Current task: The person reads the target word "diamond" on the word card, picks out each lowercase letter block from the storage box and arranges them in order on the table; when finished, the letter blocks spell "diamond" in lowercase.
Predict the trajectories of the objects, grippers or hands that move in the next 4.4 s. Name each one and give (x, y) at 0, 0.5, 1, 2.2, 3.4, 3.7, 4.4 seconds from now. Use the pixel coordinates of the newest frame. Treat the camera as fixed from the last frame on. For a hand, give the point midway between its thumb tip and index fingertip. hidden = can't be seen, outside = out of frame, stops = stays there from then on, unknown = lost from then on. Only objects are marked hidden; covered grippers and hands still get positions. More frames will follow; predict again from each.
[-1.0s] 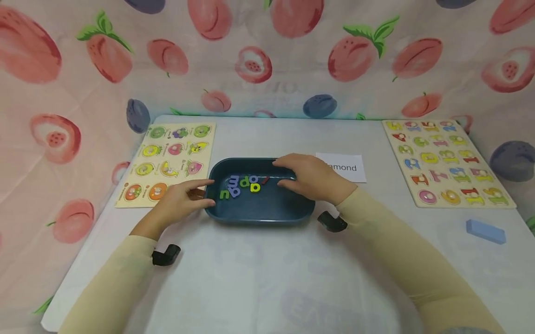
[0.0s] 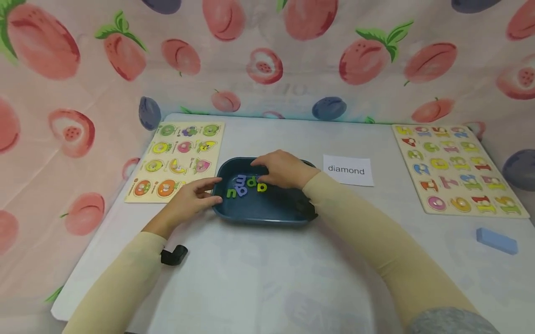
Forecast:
green letter d block: (252, 183) (252, 183) (252, 184) (249, 186) (319, 158) (331, 166) (331, 182)
right hand: (256, 173) (252, 184) (253, 186) (250, 184) (321, 158) (333, 166) (334, 179)

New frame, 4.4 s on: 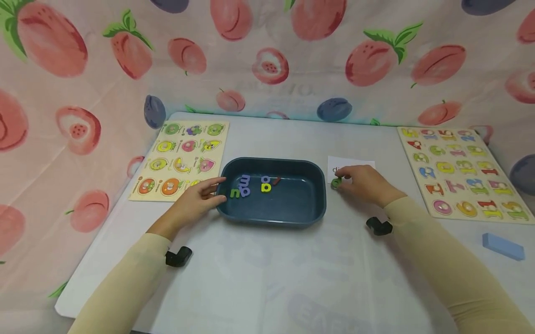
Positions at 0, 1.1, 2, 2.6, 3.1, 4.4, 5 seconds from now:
right hand: (339, 181) (334, 184) (334, 182) (311, 172) (285, 183) (279, 188) (280, 189)

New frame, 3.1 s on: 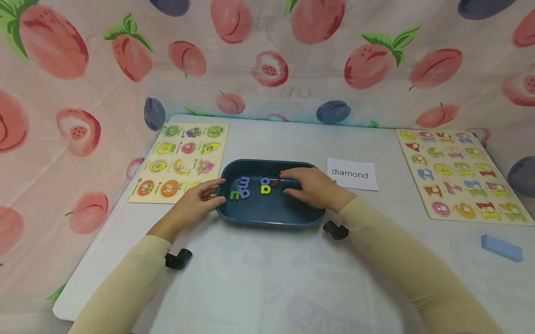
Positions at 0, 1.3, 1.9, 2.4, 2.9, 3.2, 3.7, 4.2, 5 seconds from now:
dark red letter i block: (277, 183) (274, 184) (275, 185) hidden hidden hidden hidden (302, 176) (342, 179)
right hand: (284, 184) (279, 190) (280, 191) (280, 190) (280, 192) (281, 192) (279, 190) (304, 177) (341, 180)

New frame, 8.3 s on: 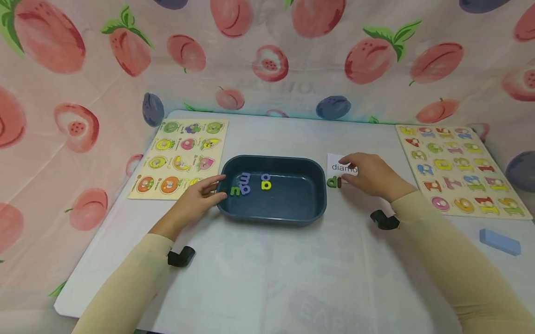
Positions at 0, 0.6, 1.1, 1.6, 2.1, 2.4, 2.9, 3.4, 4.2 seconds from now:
right hand: (342, 171) (314, 173) (281, 182) (270, 186) (265, 191) stops

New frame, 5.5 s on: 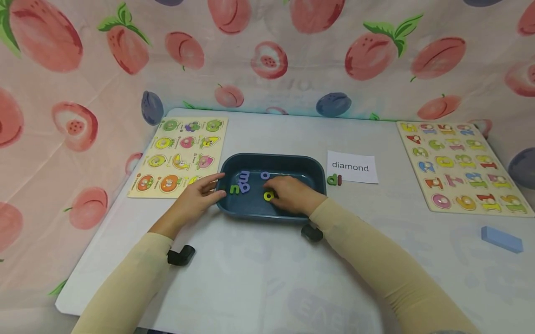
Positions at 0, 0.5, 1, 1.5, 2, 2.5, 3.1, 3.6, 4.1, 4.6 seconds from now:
yellow letter a block: (268, 196) (267, 192) (284, 185) (320, 171) (346, 170) (351, 174) (351, 178) stops
right hand: (268, 193) (268, 191) (286, 184) (322, 172) (348, 171) (354, 174) (353, 176) (351, 179) stops

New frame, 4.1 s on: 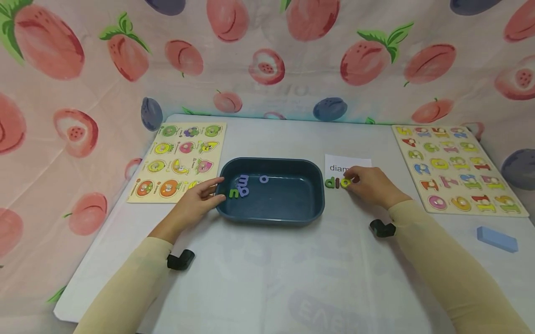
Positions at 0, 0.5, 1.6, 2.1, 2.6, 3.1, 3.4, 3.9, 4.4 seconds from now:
right hand: (346, 181) (346, 182) (346, 181) (346, 182) (353, 166) (342, 159) (320, 162) (279, 170) (274, 173)

